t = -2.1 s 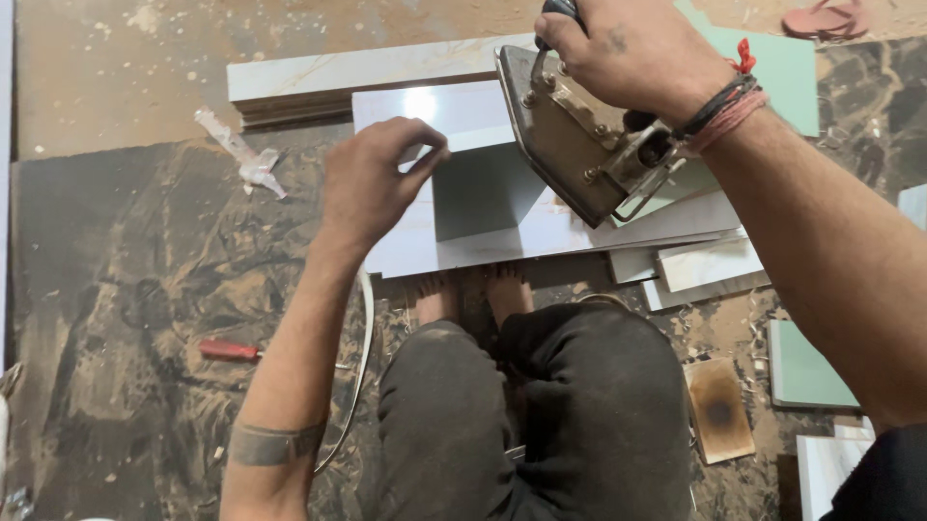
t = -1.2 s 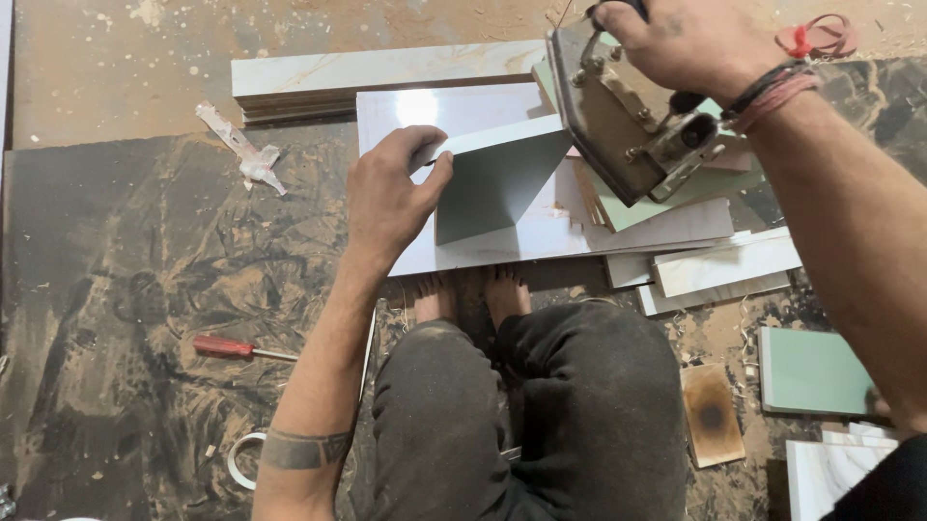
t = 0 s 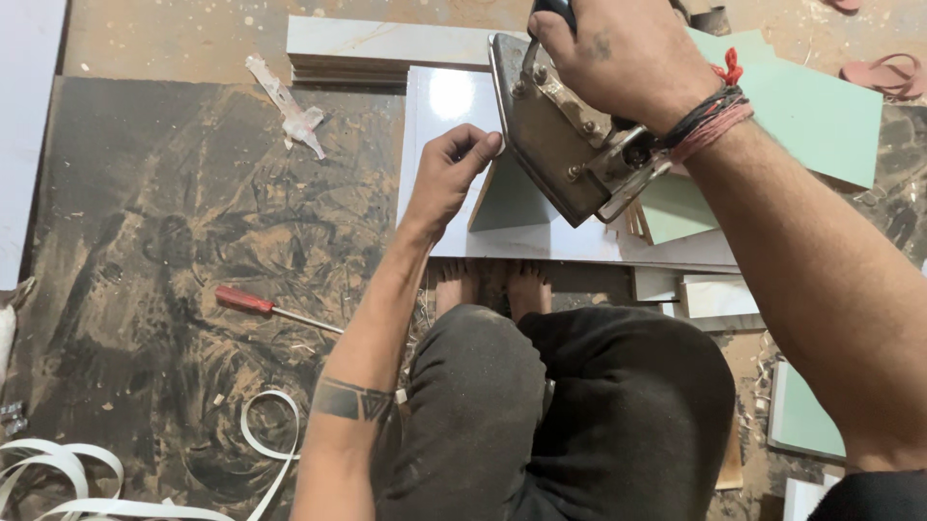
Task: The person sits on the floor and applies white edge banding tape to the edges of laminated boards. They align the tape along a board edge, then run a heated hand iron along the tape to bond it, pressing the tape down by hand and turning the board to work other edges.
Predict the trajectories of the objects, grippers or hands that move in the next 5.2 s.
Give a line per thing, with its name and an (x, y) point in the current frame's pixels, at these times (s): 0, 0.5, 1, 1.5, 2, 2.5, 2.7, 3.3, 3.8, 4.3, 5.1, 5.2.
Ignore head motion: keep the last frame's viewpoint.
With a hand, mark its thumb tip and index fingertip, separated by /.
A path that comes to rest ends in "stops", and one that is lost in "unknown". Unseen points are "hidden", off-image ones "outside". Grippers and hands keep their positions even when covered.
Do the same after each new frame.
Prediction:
metal hand iron with black handle: (574, 124) (587, 121) (592, 119) (732, 113) (738, 378) (741, 424) stops
green laminated board: (507, 197) (512, 197) (512, 198) (553, 173) (551, 181) (553, 186) (560, 179) (538, 183) (537, 187) (552, 184) (560, 181) (562, 182)
white edge banding tape: (500, 145) (499, 142) (496, 141) (555, 128) (549, 142) (553, 151) (572, 144) (523, 144) (512, 138) (551, 143) (579, 147) (580, 147)
left hand: (500, 135)/(499, 153) (494, 155)/(493, 143) (498, 156)/(479, 130) (497, 157)/(499, 133) (467, 162)/(456, 152) (466, 167)/(462, 156) (487, 165)/(484, 147) (497, 161)/(496, 136) (494, 163)/(494, 143) (502, 165)/(503, 137) stops
right hand: (539, 24)/(556, 19) (537, 24)/(563, 2) (534, 22)/(563, 3) (695, 16)/(715, 28) (705, 337)/(709, 332) (709, 327)/(725, 314) (672, 192)/(682, 174) (529, 106)/(535, 105) (504, 127)/(500, 76) (574, 149)/(579, 65) (678, 145)/(671, 162) (676, 146)/(683, 154)

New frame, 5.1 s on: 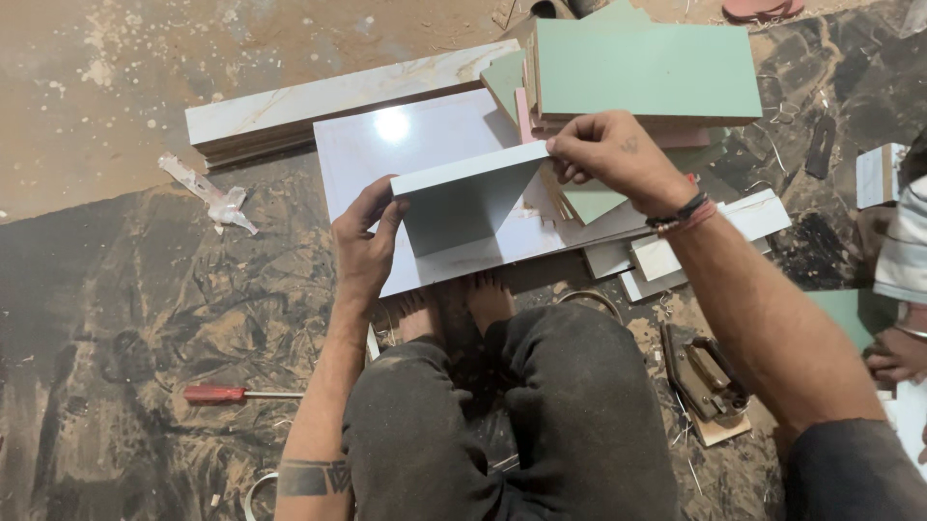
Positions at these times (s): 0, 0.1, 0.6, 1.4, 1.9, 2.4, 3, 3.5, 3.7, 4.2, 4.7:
green laminated board: (461, 203) (462, 204) (464, 205) (455, 231) (473, 208) (474, 209) (466, 202) (472, 239) (438, 245) (446, 242) (486, 227)
white edge banding tape: (466, 168) (468, 167) (468, 168) (515, 161) (471, 169) (474, 170) (452, 169) (465, 224) (432, 230) (441, 227) (479, 213)
left hand: (405, 203)/(398, 179) (406, 202)/(399, 178) (407, 201)/(401, 176) (408, 206)/(399, 185) (417, 200)/(414, 175) (423, 209)/(416, 184) (420, 227)/(415, 207) (421, 248)/(413, 235) (356, 253)/(351, 238) (357, 265)/(353, 251) (461, 231)/(461, 222)
right hand: (551, 142)/(553, 157) (550, 143)/(561, 148) (545, 134)/(544, 138) (334, 193)/(322, 120) (523, 121)/(514, 83) (529, 170)/(529, 145) (521, 184)/(523, 152) (528, 227)/(527, 201) (519, 226)/(518, 204) (524, 203)/(519, 192) (525, 207)/(523, 186)

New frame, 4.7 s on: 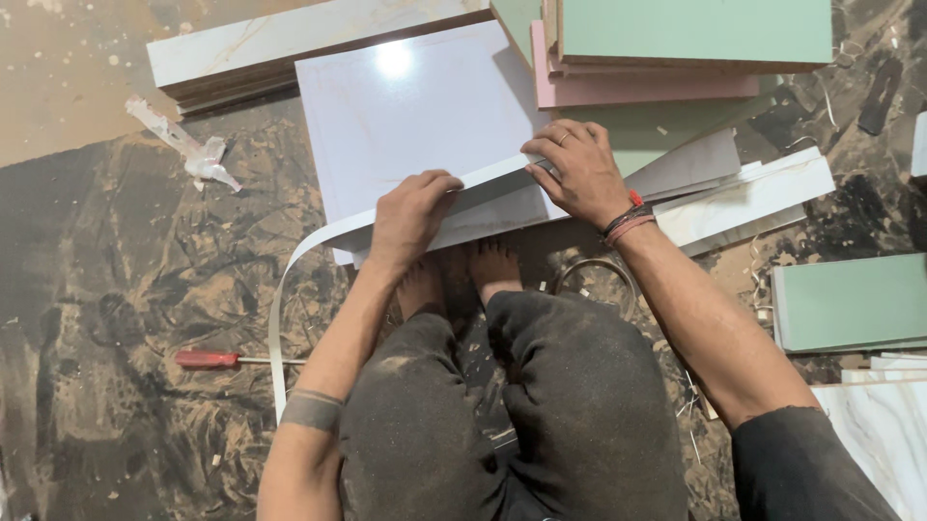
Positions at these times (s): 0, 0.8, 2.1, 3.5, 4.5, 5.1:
metal hand iron with black handle: (695, 358) (687, 338) (449, 188) (346, 221) (315, 235) (319, 229)
green laminated board: (485, 191) (493, 186) (407, 222) (404, 219) (467, 192) (487, 183)
white edge banding tape: (478, 175) (484, 172) (385, 213) (335, 229) (299, 249) (320, 243)
left hand: (456, 197)/(456, 186) (459, 193)/(459, 186) (345, 238)/(343, 231) (323, 233)/(319, 217) (324, 220)/(316, 216) (330, 228)/(322, 208)
right hand: (530, 168)/(530, 143) (686, 292)/(683, 308) (428, 129)/(460, 135) (340, 154)/(369, 155) (314, 160)/(343, 155) (314, 163)/(342, 154)

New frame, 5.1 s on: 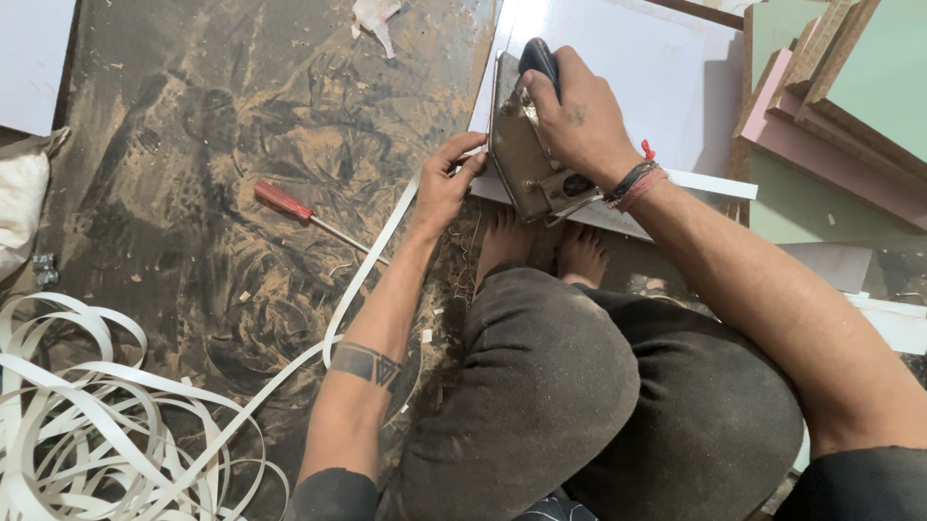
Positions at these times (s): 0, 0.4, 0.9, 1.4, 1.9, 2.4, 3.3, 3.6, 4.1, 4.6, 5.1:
metal hand iron with black handle: (533, 142) (528, 148) (727, 174) (708, 167) (613, 158) (850, 265) (847, 444) stops
green laminated board: (674, 184) (676, 185) (581, 180) (582, 180) (605, 185) (588, 187) (600, 187) stops
white edge banding tape: (475, 152) (474, 152) (556, 158) (558, 157) (495, 150) (588, 165) (603, 172) (585, 168) stops
left hand: (494, 144)/(495, 120) (490, 144)/(492, 120) (483, 145)/(488, 122) (485, 144)/(489, 127) (480, 149)/(486, 129) (463, 151)/(467, 134) (476, 131)/(487, 141) (483, 134)/(500, 141) (505, 138)/(508, 110) (535, 182)/(531, 134) (531, 176)/(509, 147)
right hand: (529, 73)/(551, 79) (518, 87)/(540, 78) (710, 117)/(730, 115) (669, 108)/(684, 109) (554, 114)/(573, 103) (837, 220)/(825, 230) (784, 218)/(784, 208) (641, 144)/(658, 121) (635, 119)/(633, 122) (655, 136)/(661, 163) (634, 140)/(636, 151)

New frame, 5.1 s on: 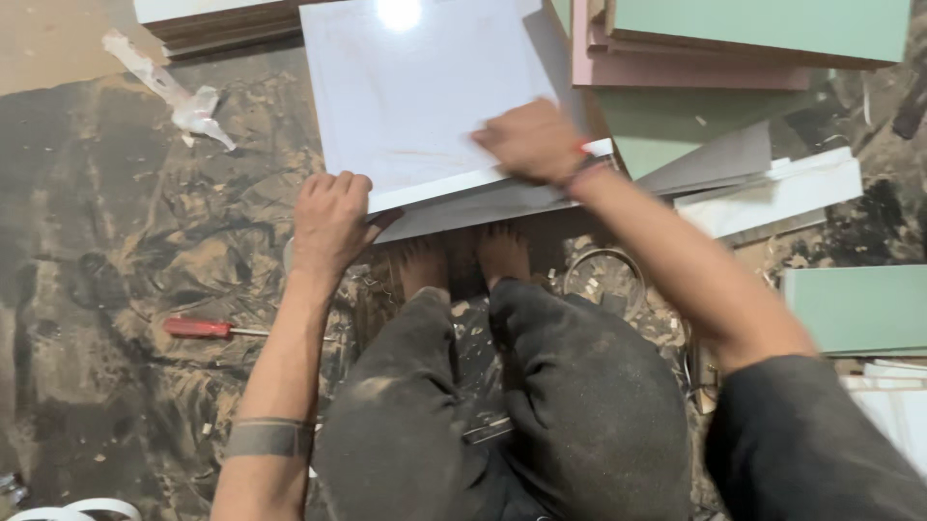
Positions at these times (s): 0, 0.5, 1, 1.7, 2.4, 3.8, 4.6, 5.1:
metal hand iron with black handle: (705, 373) (705, 373) (705, 373) (705, 373) hidden (752, 242) (558, 164) (489, 158)
green laminated board: (471, 194) (506, 182) (473, 185) (507, 160) (473, 180) (508, 173) (466, 197) (451, 199)
white edge banding tape: (442, 187) (510, 169) (465, 175) (536, 116) (469, 126) (512, 116) (443, 130) (422, 132)
left hand: (399, 211)/(361, 197) (394, 212)/(365, 189) (383, 213)/(363, 157) (503, 140)/(495, 110) (402, 161)/(395, 132) (439, 153)/(430, 124) (434, 146)/(427, 120) (401, 124)/(412, 144)
right hand: (472, 138)/(486, 142) (380, 244)/(349, 162) (541, 180)/(542, 127) (507, 173)/(516, 122) (557, 125)/(566, 109) (810, 149)/(774, 183) outside outside

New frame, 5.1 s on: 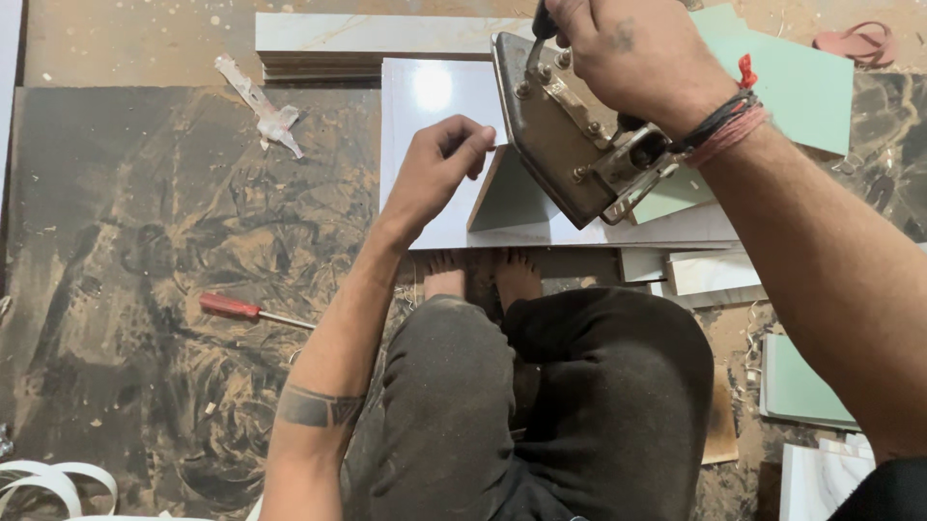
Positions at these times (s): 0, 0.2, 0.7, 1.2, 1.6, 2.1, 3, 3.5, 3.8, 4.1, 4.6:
metal hand iron with black handle: (577, 127) (574, 130) (577, 129) (595, 130) (701, 116) (558, 120) (546, 130) (758, 203) (706, 369) (711, 406) (737, 392)
green laminated board: (510, 195) (509, 197) (509, 199) (512, 200) (546, 173) (503, 209) (499, 214) (539, 181) (515, 187) (517, 183) (545, 191)
white edge banding tape: (498, 140) (500, 144) (493, 140) (503, 143) (550, 128) (459, 178) (423, 278) (539, 145) (502, 144) (510, 148) (544, 153)
left hand: (487, 129)/(486, 151) (498, 138)/(491, 159) (502, 141)/(495, 134) (504, 160)/(507, 138) (506, 157)/(507, 133) (487, 159)/(492, 144) (475, 164)/(479, 152) (461, 163)/(465, 159) (438, 169)/(448, 170) (444, 166)/(452, 167) (493, 168)/(499, 146)
right hand: (562, 6)/(570, 14) (566, 5)/(573, 18) (564, 5)/(570, 14) (569, 30)/(568, 16) outside/(687, 16) (505, 17)/(528, 32) (480, 32)/(503, 36) (749, 137)/(741, 145) (687, 319)/(691, 320) (702, 355)/(710, 365) (603, 97)/(593, 88)

